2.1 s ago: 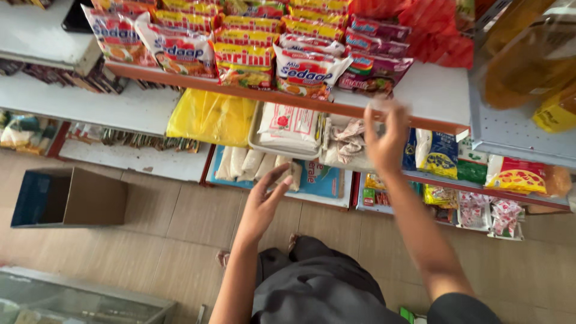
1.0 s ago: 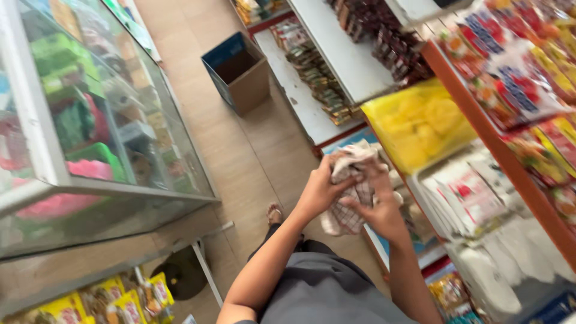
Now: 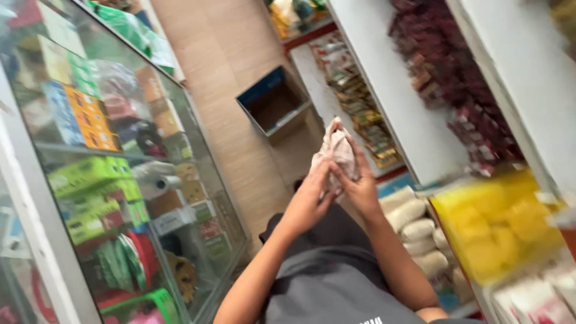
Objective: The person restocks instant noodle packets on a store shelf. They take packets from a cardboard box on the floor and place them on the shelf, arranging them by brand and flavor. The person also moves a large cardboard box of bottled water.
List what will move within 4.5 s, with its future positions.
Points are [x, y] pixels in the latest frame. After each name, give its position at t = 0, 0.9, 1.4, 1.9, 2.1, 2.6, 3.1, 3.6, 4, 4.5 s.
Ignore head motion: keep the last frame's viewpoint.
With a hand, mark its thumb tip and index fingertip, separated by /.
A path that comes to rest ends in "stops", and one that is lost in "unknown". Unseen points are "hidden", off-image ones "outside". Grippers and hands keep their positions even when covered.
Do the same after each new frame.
checkered white and pink cloth: [335, 157] [312, 109] [333, 124] [378, 251] outside outside outside outside outside outside
brown and blue cardboard box: [275, 104] [289, 107] [297, 116] [361, 172] [385, 234] outside outside outside outside outside
left hand: [338, 193]/[331, 158] [286, 132]/[289, 124] [276, 123]/[283, 115] [363, 188]/[360, 183] [386, 246]/[383, 241] outside outside outside outside outside
right hand: [333, 165]/[349, 136] [310, 108]/[320, 93] [329, 125]/[343, 113] [384, 258]/[396, 264] outside outside outside outside outside outside

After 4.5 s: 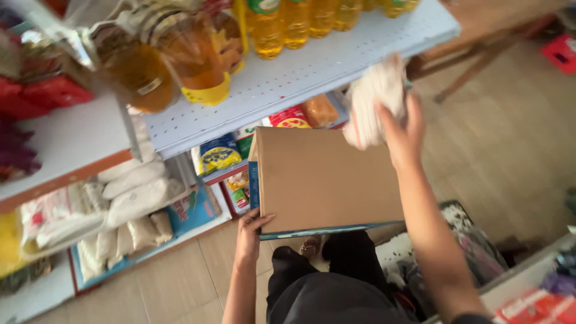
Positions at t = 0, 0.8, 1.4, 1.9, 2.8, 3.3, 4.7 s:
checkered white and pink cloth: [374, 103] [340, 60] [340, 60] hidden hidden hidden hidden
brown and blue cardboard box: [326, 182] [331, 189] [275, 246] [235, 265] [233, 234] [236, 228] [270, 231]
left hand: [267, 218]/[271, 206] [308, 271]/[305, 262] outside/[259, 323] outside/[236, 323] [228, 250]/[209, 262] [231, 243]/[209, 249] [250, 247]/[230, 247]
right hand: [379, 107]/[393, 93] [375, 156]/[372, 139] [320, 194]/[308, 174] [272, 227]/[262, 214] [261, 223]/[255, 212] [261, 216]/[262, 212] [285, 204]/[288, 191]

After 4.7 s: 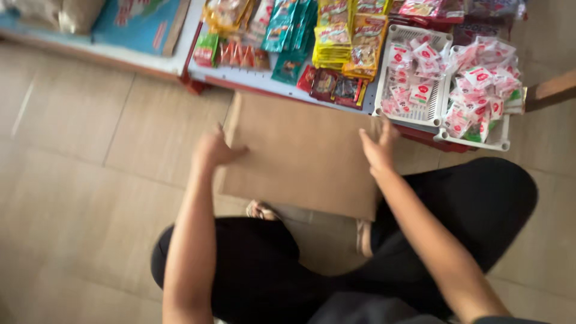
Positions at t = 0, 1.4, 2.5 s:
brown and blue cardboard box: [301, 155] [369, 159] [382, 174]
left hand: [247, 151]/[216, 124] [322, 123]/[302, 121] [385, 153]/[374, 125]
right hand: [361, 130]/[386, 110] [436, 149]/[454, 144] [404, 106]/[410, 111]

